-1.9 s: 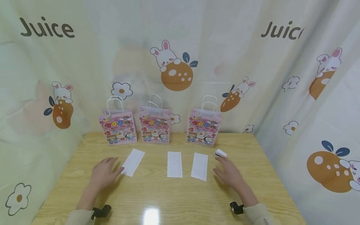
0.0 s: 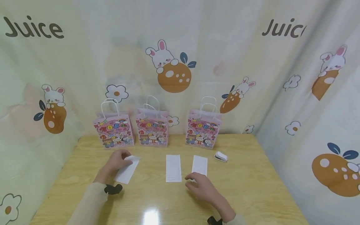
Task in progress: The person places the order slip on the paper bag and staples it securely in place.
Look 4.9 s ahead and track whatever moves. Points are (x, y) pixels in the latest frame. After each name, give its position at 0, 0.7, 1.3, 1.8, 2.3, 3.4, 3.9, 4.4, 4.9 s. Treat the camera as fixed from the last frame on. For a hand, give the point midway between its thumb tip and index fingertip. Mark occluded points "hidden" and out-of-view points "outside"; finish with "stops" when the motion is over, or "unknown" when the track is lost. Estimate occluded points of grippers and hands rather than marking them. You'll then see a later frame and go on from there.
white paper order slip: (127, 169) (123, 163) (115, 148) (111, 136) (112, 129) (117, 131) (114, 138) (116, 150) (122, 152)
pink cartoon paper bag: (115, 132) (115, 132) (115, 132) (115, 132) (115, 132) (118, 134) (117, 140) (118, 153) (123, 155)
left hand: (139, 157) (133, 148) (122, 136) (116, 124) (114, 120) (117, 121) (115, 127) (116, 139) (123, 141)
right hand: (191, 179) (184, 179) (183, 182) (182, 184) (180, 186) (189, 180) (214, 160) (227, 150) (222, 152)

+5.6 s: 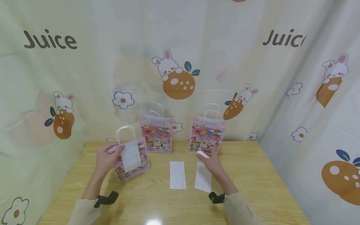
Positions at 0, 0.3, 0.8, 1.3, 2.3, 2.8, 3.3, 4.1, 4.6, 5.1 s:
small white stapler: (204, 154) (182, 151) (148, 147) (133, 144) (131, 145) (133, 146) (132, 144) (133, 148) (132, 149) (130, 146)
left hand: (131, 145) (132, 146) (132, 146) (133, 147) (135, 147) (135, 147) (140, 145) (141, 147) stops
right hand: (206, 151) (183, 151) (150, 149) (136, 145) (137, 146) (139, 147) (138, 145) (140, 152) (138, 152) (137, 151)

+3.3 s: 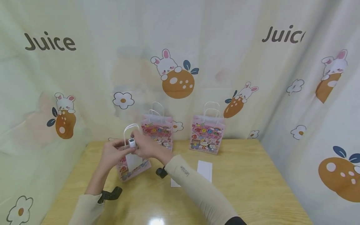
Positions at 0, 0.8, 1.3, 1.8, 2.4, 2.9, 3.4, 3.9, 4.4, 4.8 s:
white paper order slip: (134, 157) (135, 159) (134, 161) (133, 159) (132, 158) (135, 158) (138, 156) (137, 155) (134, 153) (125, 146)
pink cartoon paper bag: (134, 160) (134, 160) (133, 162) (133, 160) (132, 160) (134, 161) (136, 158) (137, 157) (134, 156) (126, 149)
small white stapler: (133, 144) (133, 148) (132, 148) (131, 146) (130, 147) (133, 145) (148, 143) (174, 150) (198, 148) (220, 152)
left hand: (140, 144) (141, 147) (142, 147) (140, 147) (140, 146) (141, 146) (138, 145) (142, 142) (139, 142) (129, 136)
right hand: (138, 144) (140, 151) (139, 152) (138, 150) (148, 143) (139, 143) (155, 137) (179, 149) (202, 146) (224, 150)

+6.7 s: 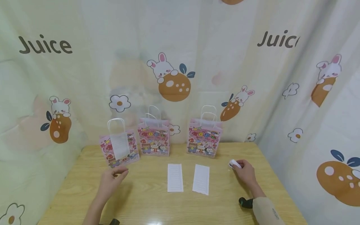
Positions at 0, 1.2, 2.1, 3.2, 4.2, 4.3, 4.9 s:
white paper order slip: (175, 178) (175, 178) (175, 177) (168, 176) (155, 153) (156, 152) (160, 149)
pink cartoon paper bag: (154, 139) (154, 139) (154, 139) (154, 139) (157, 140) (158, 142) (164, 150)
left hand: (136, 169) (158, 173) (176, 163) (169, 163) (158, 145) (158, 143) (160, 139)
right hand: (239, 162) (202, 165) (192, 172) (187, 150) (175, 129) (177, 130) (183, 140)

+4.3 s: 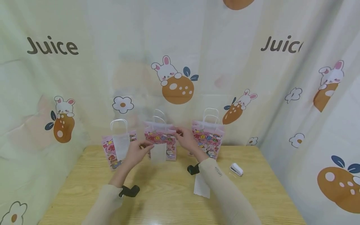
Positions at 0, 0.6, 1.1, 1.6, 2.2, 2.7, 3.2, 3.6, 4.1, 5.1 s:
white paper order slip: (158, 153) (163, 151) (164, 150) stops
pink cartoon paper bag: (160, 143) (166, 152) (166, 152) (167, 154) stops
small white stapler: (237, 169) (237, 169) (237, 169) (237, 169) (237, 169) (237, 169) (237, 169) (237, 168) (236, 167) (229, 163)
left hand: (160, 144) (162, 140) (164, 140) (167, 140) stops
right hand: (179, 132) (185, 142) (181, 136) (179, 141) (178, 140) (178, 140) (201, 144) (227, 155) (237, 161) (232, 158)

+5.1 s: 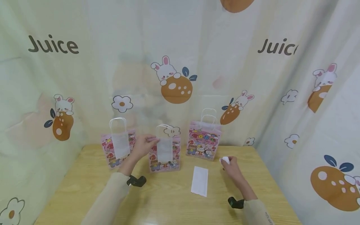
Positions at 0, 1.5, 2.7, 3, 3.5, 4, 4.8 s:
small white stapler: (226, 161) (166, 138) (166, 141) (166, 142) (166, 142) (167, 142) (170, 143)
left hand: (166, 138) (167, 139) (173, 141) (173, 142) (173, 144) (174, 143) (177, 143)
right hand: (229, 157) (171, 137) (171, 139) (184, 136) (172, 147) (169, 145) (173, 146)

